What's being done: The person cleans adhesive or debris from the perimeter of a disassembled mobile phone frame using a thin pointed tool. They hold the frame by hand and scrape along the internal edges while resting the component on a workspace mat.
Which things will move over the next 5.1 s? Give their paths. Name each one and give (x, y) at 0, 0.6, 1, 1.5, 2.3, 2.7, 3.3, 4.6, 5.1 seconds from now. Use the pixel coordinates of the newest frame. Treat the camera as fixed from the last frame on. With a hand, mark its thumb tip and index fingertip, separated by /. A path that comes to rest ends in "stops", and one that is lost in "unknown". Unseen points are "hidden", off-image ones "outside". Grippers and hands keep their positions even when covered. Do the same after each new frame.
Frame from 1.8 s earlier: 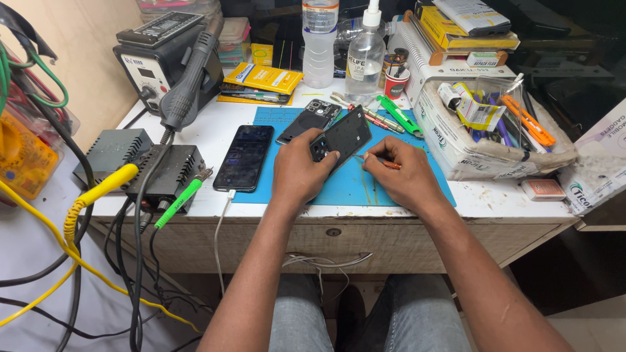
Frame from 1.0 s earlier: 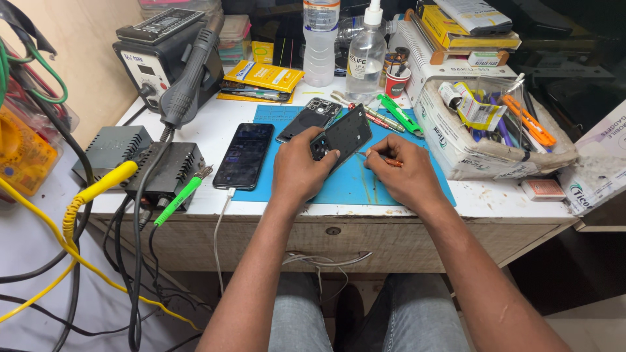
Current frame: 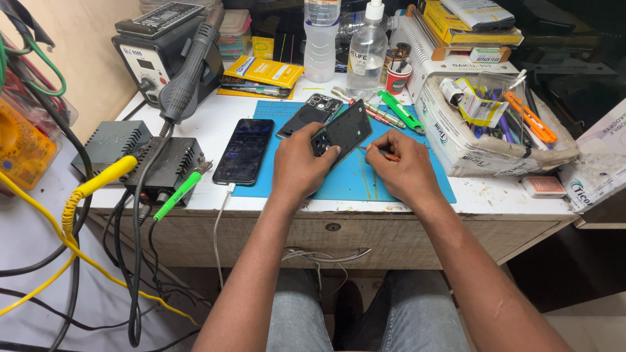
thin copper-handled pointed tool: (383, 153) (398, 146) (409, 141) (400, 151) (432, 132) (433, 132) (417, 142) (387, 154) (387, 154)
left hand: (337, 150)/(323, 128) (337, 149)/(322, 129) (333, 151)/(316, 120) (357, 155)/(355, 147) (394, 147)/(375, 147) (358, 166)/(315, 127) (354, 178)/(313, 127) (342, 148)/(331, 114) (341, 149)/(329, 119)
right hand: (369, 150)/(374, 153) (382, 138)/(384, 123) (398, 130)/(387, 136) (382, 143)/(377, 154) (422, 118)/(414, 122) (424, 118)/(411, 117) (404, 133)/(397, 126) (373, 149)/(374, 152) (372, 150)/(373, 153)

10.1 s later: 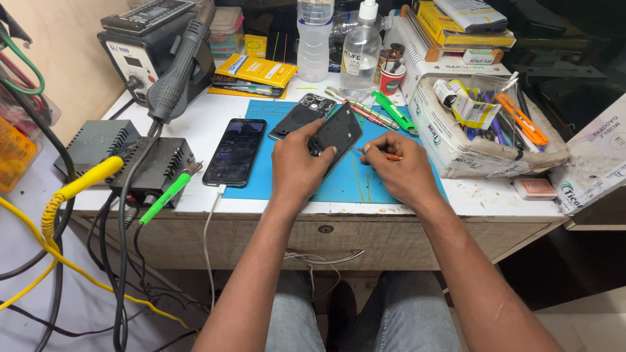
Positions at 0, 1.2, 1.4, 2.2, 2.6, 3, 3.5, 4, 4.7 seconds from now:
black phone back panel: (334, 135) (329, 139) (328, 139) (329, 134) (268, 191) (287, 170) (350, 138) stops
thin copper-handled pointed tool: (381, 154) (369, 147) (374, 148) (400, 152) (316, 197) (346, 179) (395, 158) stops
left hand: (332, 151)/(321, 120) (329, 142)/(317, 121) (329, 142)/(316, 123) (327, 144)/(316, 119) (269, 199)/(250, 180) (290, 177)/(272, 160) (346, 147)/(335, 132) stops
right hand: (368, 147)/(368, 152) (366, 150)/(354, 140) (366, 144)/(355, 137) (377, 160)/(389, 149) (300, 195)/(297, 182) (328, 174)/(328, 166) (380, 156)/(381, 156) stops

